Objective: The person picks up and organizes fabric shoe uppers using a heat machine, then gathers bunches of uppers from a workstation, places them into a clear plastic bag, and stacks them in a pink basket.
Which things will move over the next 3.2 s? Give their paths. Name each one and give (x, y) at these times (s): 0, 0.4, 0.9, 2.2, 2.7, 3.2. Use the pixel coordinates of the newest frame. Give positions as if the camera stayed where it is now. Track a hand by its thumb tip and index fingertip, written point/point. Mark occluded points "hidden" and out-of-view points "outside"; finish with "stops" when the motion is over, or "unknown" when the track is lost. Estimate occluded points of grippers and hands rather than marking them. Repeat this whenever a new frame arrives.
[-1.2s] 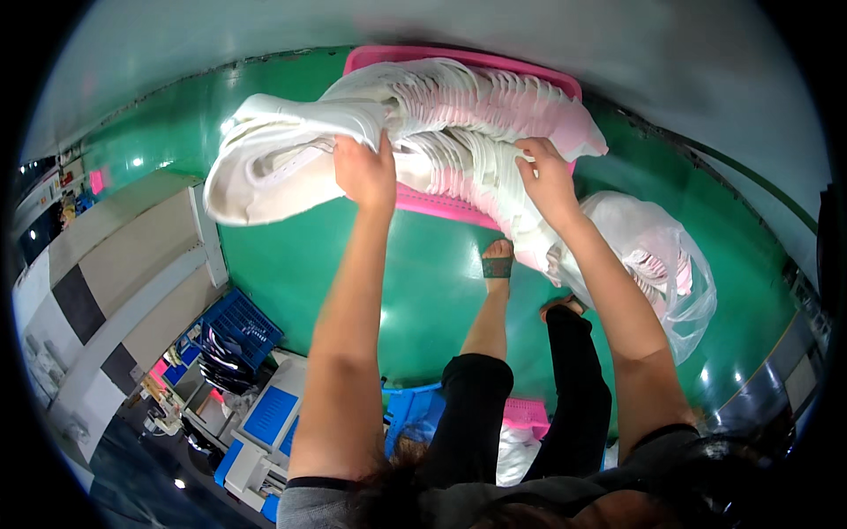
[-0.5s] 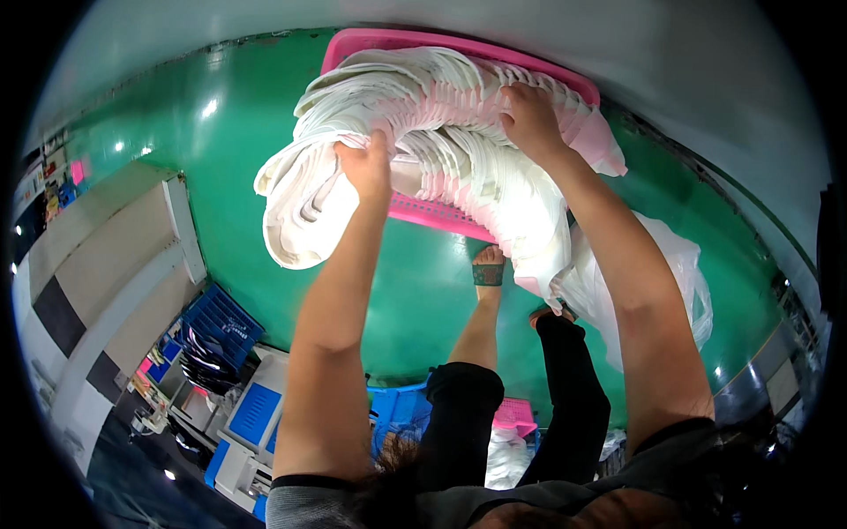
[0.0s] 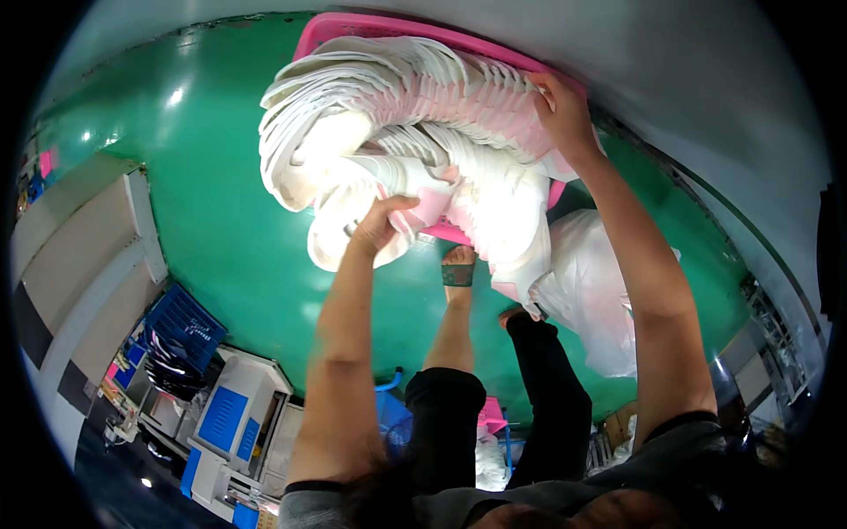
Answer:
small bunch of white and pink shoe uppers: (368, 209) (395, 205) (395, 205) (395, 205) (395, 205) hidden
long nested stack of white and pink shoe uppers: (410, 85) (410, 85) (431, 92) (402, 90) (221, 118) (739, 416)
left hand: (415, 201)/(419, 197) (382, 209)/(357, 189) (416, 70)/(393, 75) (416, 90)/(396, 89) (238, 193)/(196, 177) (682, 411)/(674, 402)
right hand: (531, 98)/(531, 83) (550, 104)/(575, 99) (518, 109)/(529, 119) (508, 113)/(516, 116) (474, 84)/(482, 74) (756, 338)/(759, 310)

